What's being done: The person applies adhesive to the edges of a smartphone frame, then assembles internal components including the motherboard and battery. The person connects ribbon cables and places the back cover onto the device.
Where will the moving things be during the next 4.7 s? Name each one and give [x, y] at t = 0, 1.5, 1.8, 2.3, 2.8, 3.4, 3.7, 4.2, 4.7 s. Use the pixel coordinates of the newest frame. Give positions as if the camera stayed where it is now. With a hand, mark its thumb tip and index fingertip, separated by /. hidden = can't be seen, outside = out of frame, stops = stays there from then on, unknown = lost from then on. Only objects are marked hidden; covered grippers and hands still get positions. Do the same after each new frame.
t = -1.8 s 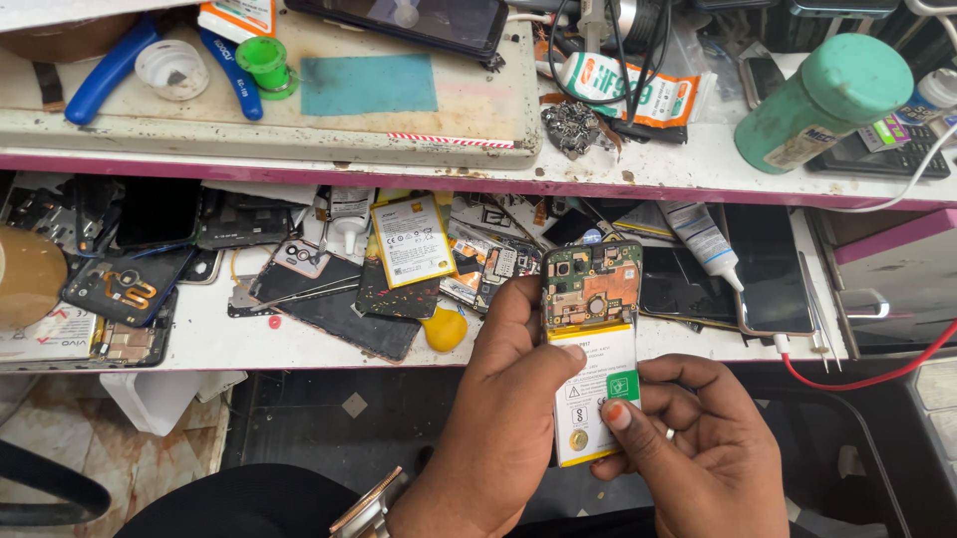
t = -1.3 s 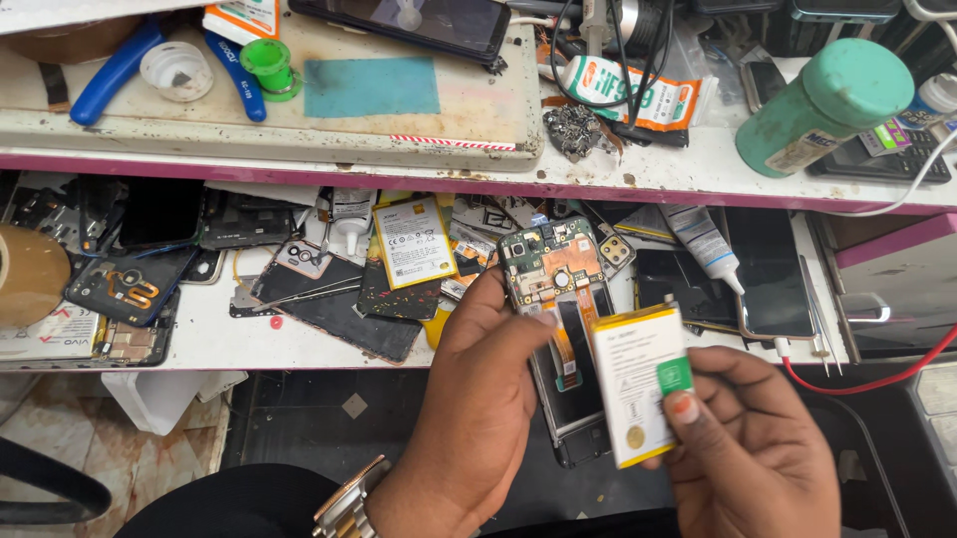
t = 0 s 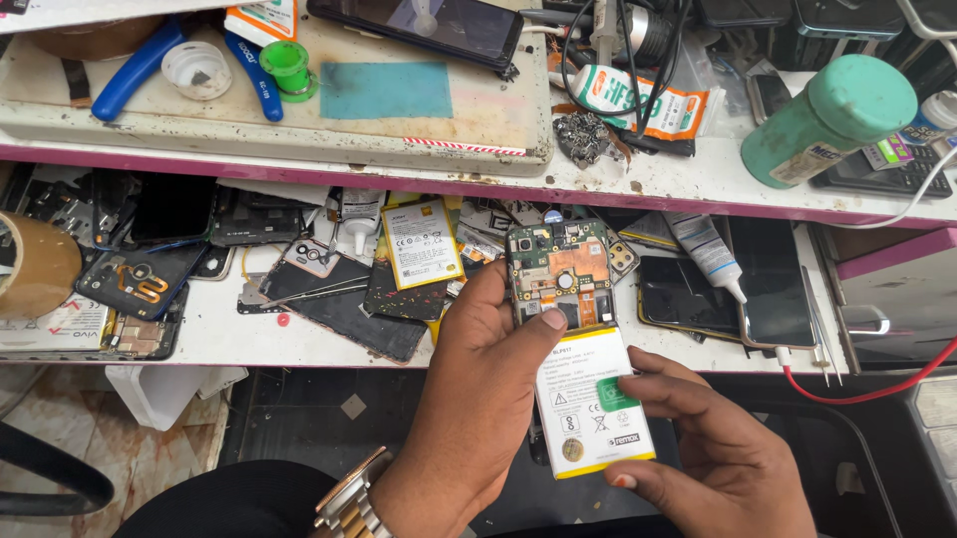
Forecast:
opened smartphone with exposed motherboard: [571, 332] [585, 350] [593, 349] [606, 362] [645, 394] [644, 400] [640, 401] [658, 400] [667, 406]
white battery with yellow edges and green sticker: [592, 402] [588, 372] [596, 376] [605, 394] [637, 425] [637, 432] [633, 432] [648, 424] [657, 426]
left hand: [559, 314]/[573, 281] [577, 322]/[590, 288] [587, 331]/[600, 286] [608, 364]/[615, 295] [642, 394]/[654, 342] [634, 393]/[660, 358] [628, 387]/[654, 360] [637, 400]/[654, 379] [644, 417]/[656, 382]
right hand: [618, 478]/[626, 389] [613, 434]/[631, 361] [630, 425]/[665, 345] [633, 429]/[650, 361] [685, 405]/[693, 368] [675, 417]/[691, 379] [672, 423]/[687, 384] [691, 414]/[698, 381] [692, 428]/[699, 392]

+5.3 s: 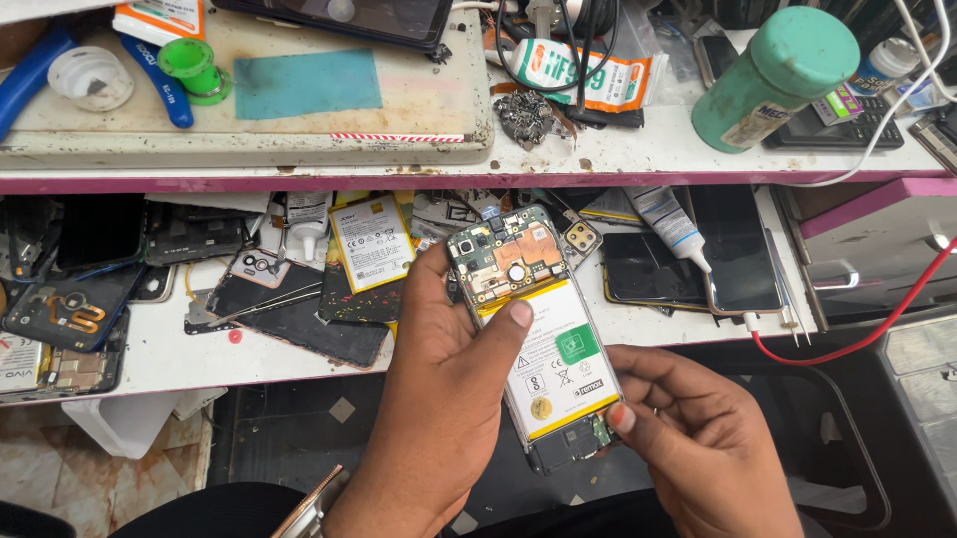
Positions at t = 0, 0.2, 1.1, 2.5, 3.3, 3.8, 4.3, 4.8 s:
opened smartphone with exposed motherboard: [535, 336] [541, 337] [543, 328] [631, 392] [646, 388] [648, 396] [567, 385] [558, 384]
white battery with yellow edges and green sticker: [549, 359] [553, 363] [555, 358] [621, 424] [624, 407] [624, 414] [557, 408] [551, 407]
left hand: [525, 306]/[490, 230] [531, 321]/[467, 210] [564, 349]/[480, 206] [626, 436]/[635, 270] [622, 428]/[641, 273] [617, 433]/[626, 266] [596, 393]/[568, 284] [589, 384]/[568, 301]
right hand: [617, 412]/[601, 358] [618, 412]/[605, 369] [605, 417]/[598, 359] [679, 371]/[682, 349] [678, 389]/[672, 354] [680, 399]/[673, 361] [625, 403]/[622, 354] [605, 404]/[603, 361]

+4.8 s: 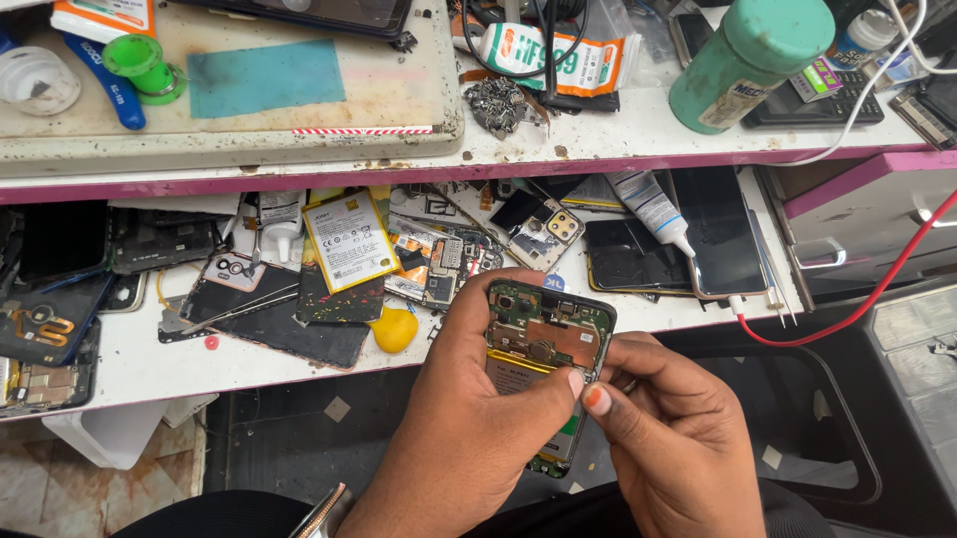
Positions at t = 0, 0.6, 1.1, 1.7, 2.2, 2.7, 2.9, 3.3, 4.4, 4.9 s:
opened smartphone with exposed motherboard: [541, 377] [544, 380] [585, 377] [582, 379] [585, 378] [584, 380] [581, 380] [576, 379] [384, 273] [392, 266]
white battery with yellow edges and green sticker: [535, 400] [535, 404] [580, 407] [576, 412] [579, 410] [578, 412] [575, 411] [572, 411] [396, 291] [401, 285]
phone back frame with gold camera cover: [522, 217] [522, 217] [522, 217] [522, 217] [522, 217] [522, 217] [522, 217] [522, 217] [522, 217] [551, 214]
left hand: [571, 376]/[549, 292] [572, 379]/[551, 289] [568, 373]/[582, 280] [563, 361]/[584, 307] [565, 365]/[588, 309] [557, 366]/[585, 309] [552, 364]/[582, 309] [553, 363]/[580, 303] [361, 247]/[356, 200] [361, 243]/[362, 195]
right hand: [591, 394]/[587, 352] [594, 405]/[595, 364] [646, 379]/[637, 334] [642, 382]/[642, 341] [645, 380]/[645, 339] [647, 380]/[640, 339] [643, 378]/[638, 338] [638, 374]/[629, 334] [543, 281]/[602, 190] [571, 264]/[651, 190]

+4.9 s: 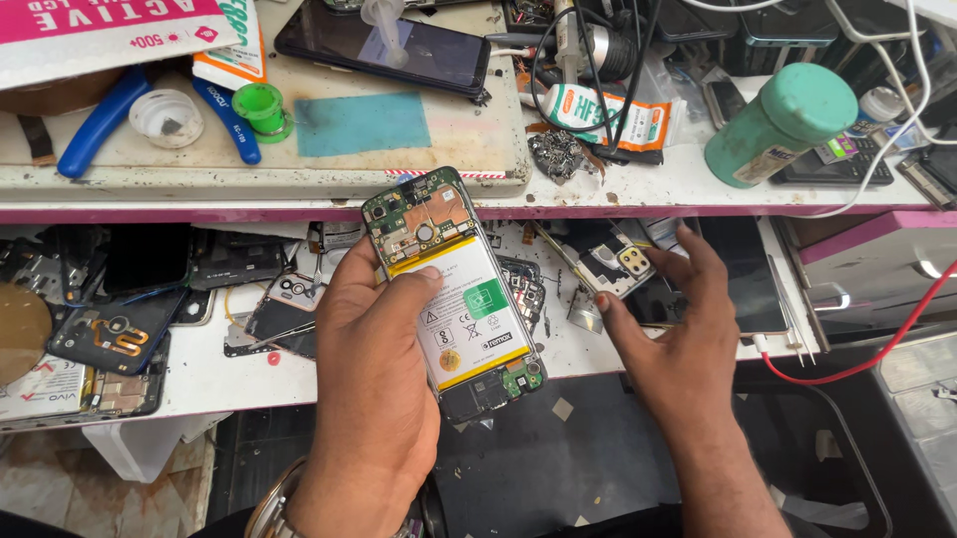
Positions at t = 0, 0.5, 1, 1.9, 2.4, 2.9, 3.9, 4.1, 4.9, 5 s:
opened smartphone with exposed motherboard: [455, 296] [478, 307] [540, 373] [575, 432] [583, 416] [572, 407] [586, 416] [597, 429] stops
white battery with yellow edges and green sticker: [462, 314] [482, 319] [541, 386] [571, 464] [578, 447] [566, 432] [582, 438] [593, 450] stops
phone back frame with gold camera cover: [595, 254] [682, 325] [719, 315] [651, 476] [637, 486] [627, 474] [647, 466] [665, 466] [705, 442] [705, 442]
left hand: [429, 274]/[430, 230] [468, 299]/[467, 230] [538, 349]/[475, 253] [597, 410]/[602, 433] [619, 422]/[607, 438] [604, 401]/[603, 413] [560, 333]/[532, 299] [563, 342]/[579, 339] [587, 397]/[609, 372] [585, 395]/[607, 373]
right hand: [603, 299]/[681, 235] [778, 389]/[762, 356] [786, 363]/[764, 341] [702, 409]/[686, 379] [664, 423]/[647, 375] [675, 409]/[648, 374] [705, 390]/[689, 364] [717, 384]/[705, 361] [772, 364]/[753, 349] [771, 366]/[752, 352]

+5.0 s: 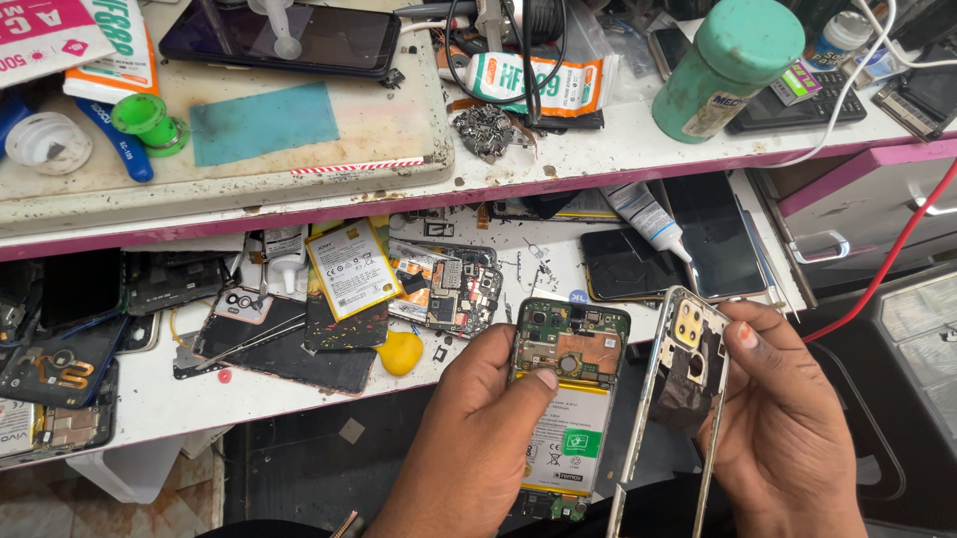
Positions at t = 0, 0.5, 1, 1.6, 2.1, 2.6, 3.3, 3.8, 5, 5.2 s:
opened smartphone with exposed motherboard: [565, 409] [560, 410] [564, 411] [568, 410] [550, 410] [541, 421] [537, 416] [530, 396] [580, 438] [582, 441]
white battery with yellow edges and green sticker: [564, 436] [556, 437] [560, 439] [562, 438] [547, 437] [538, 448] [534, 444] [534, 419] [575, 468] [576, 470]
phone back frame with gold camera cover: [670, 418] [663, 422] [663, 423] [657, 422] [657, 422] [654, 424] [651, 425] [661, 424] [583, 441] [582, 443]
left hand: [550, 379]/[573, 353] [544, 380]/[569, 347] [544, 376]/[574, 350] [536, 379]/[573, 354] [564, 394]/[566, 352] [558, 396]/[562, 344] [561, 399]/[555, 336] [549, 361]/[551, 321] [545, 357]/[586, 379] [544, 357]/[590, 380]
right hand: [749, 328]/[729, 315] [745, 331]/[725, 312] [743, 332]/[722, 315] [741, 332]/[724, 315] [738, 330]/[719, 314] [736, 332]/[721, 315] [729, 335]/[714, 315] [734, 330]/[719, 311] [640, 356]/[641, 328] [640, 354]/[642, 322]

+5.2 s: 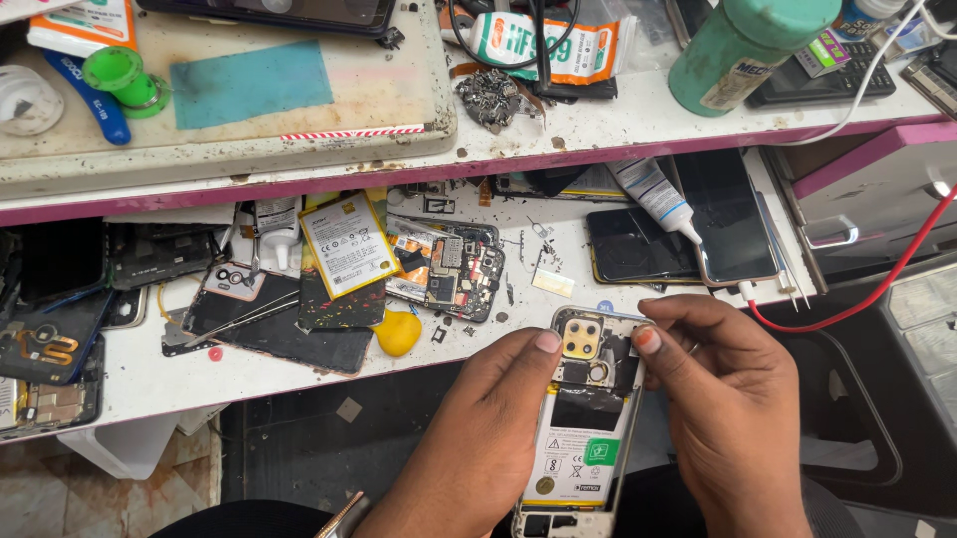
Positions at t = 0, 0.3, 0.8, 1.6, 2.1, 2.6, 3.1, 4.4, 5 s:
opened smartphone with exposed motherboard: [583, 424] [581, 424] [588, 432] [596, 472] [615, 458] [602, 427] [586, 441] [598, 438] [594, 435]
white battery with yellow edges and green sticker: [577, 453] [577, 453] [582, 460] [582, 500] [604, 495] [599, 466] [583, 478] [592, 466] [592, 468]
phone back frame with gold camera cover: [583, 426] [581, 426] [588, 433] [601, 464] [617, 453] [604, 425] [588, 438] [597, 432] [594, 432]
left hand: [547, 339]/[593, 363] [547, 341]/[585, 367] [551, 346]/[589, 368] [593, 376]/[597, 407] [603, 406]/[624, 432] [574, 369]/[616, 377] [577, 356]/[605, 364] [570, 339]/[597, 357] [574, 354]/[599, 370]
right hand: [645, 337]/[648, 304] [656, 335]/[628, 315] [671, 334]/[645, 340] [618, 370]/[607, 378] [644, 345]/[617, 337] [685, 329]/[637, 337] [658, 347]/[628, 371] [672, 339]/[641, 360] [668, 335]/[632, 343]

